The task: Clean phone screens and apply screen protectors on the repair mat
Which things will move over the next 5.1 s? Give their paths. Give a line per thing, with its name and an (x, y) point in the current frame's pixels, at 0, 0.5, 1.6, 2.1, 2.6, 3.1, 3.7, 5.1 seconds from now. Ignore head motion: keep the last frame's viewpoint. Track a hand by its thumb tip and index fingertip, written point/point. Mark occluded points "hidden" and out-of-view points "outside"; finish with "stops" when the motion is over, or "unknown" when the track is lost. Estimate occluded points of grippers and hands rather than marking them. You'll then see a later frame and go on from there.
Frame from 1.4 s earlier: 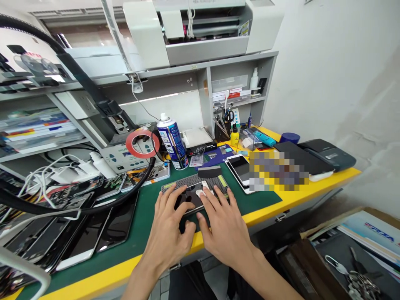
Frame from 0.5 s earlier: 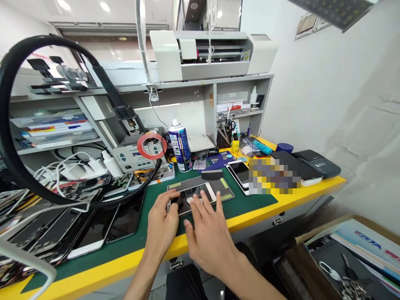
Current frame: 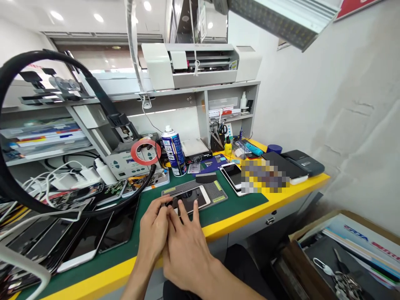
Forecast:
small white cleaning wipe: (190, 203) (196, 201) (174, 212) (196, 203) (196, 192) (172, 202) (179, 199) (194, 188)
left hand: (166, 207)/(172, 200) (165, 206)/(171, 200) (159, 202)/(167, 199) stops
right hand: (158, 250)/(160, 211) (197, 221)/(193, 202) (178, 233)/(173, 212) (199, 220)/(194, 203) (196, 207)/(196, 192) (168, 222)/(172, 203) (178, 218)/(180, 200) (189, 204)/(195, 188)

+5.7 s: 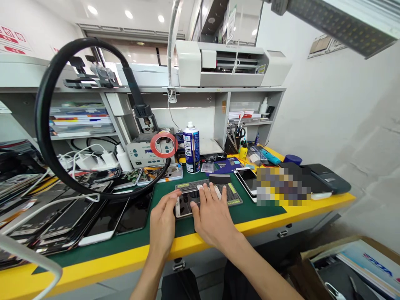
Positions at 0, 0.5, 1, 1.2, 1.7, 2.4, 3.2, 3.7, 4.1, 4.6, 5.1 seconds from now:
small white cleaning wipe: (200, 187) (178, 198) (177, 192) (177, 194) (179, 205) (224, 195) (221, 180) stops
right hand: (193, 202)/(200, 187) (174, 209)/(179, 192) (173, 213)/(174, 194) (172, 222)/(174, 199) (179, 232)/(178, 206) (223, 205)/(218, 197) (229, 180)/(225, 182) (269, 155)/(274, 157) (266, 151)/(269, 151) (275, 146)/(280, 148) (290, 134)/(292, 136)

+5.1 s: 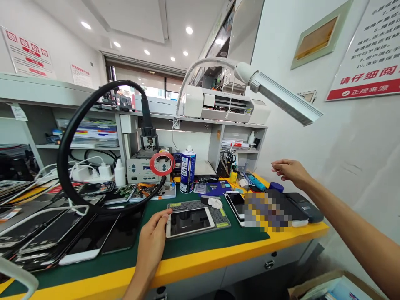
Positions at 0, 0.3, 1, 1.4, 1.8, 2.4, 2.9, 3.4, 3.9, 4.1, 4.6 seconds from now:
clear screen protector film: (258, 169) (234, 175) (192, 201) (192, 207) (190, 215) (190, 217) stops
left hand: (168, 213)/(173, 211) (167, 207)/(168, 207) (180, 193)/(179, 195) (174, 199)/(172, 204) (174, 203)/(172, 210) (173, 207)/(172, 213) (172, 210)/(170, 214) stops
right hand: (271, 164)/(272, 166) (249, 170)/(249, 169) (208, 191)/(206, 193) (206, 193)/(205, 195) (206, 197)/(204, 199) (205, 202)/(205, 206) (206, 203)/(206, 205) (206, 204)/(206, 206) stops

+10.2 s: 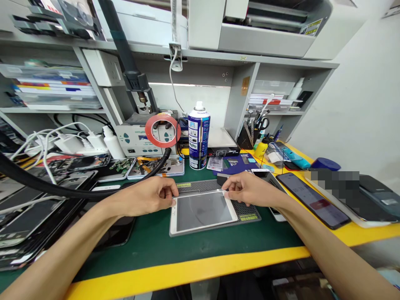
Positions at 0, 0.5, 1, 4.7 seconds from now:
left hand: (179, 202)/(176, 202) (180, 202)/(176, 202) (179, 203)/(176, 202) outside

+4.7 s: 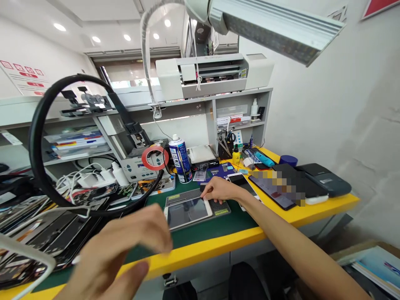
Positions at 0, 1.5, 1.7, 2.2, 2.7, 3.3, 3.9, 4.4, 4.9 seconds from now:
small white cleaning wipe: hidden hidden hidden hidden (213, 189) (213, 190) (211, 174) stops
black squeegee card: (204, 188) (204, 188) (204, 188) (204, 188) (204, 188) (204, 188) (209, 188) (208, 186) (221, 163)
left hand: (149, 254)/(161, 249) (155, 238)/(182, 225) (156, 237)/(182, 225) (159, 232)/(182, 224) stops
right hand: (203, 198)/(202, 201) (202, 197)/(201, 200) (202, 197)/(201, 201) (202, 194)/(200, 197) (215, 165)/(214, 165) (213, 187)/(214, 191) (209, 192)/(207, 184) (210, 190)/(204, 177) (222, 165)/(215, 159)

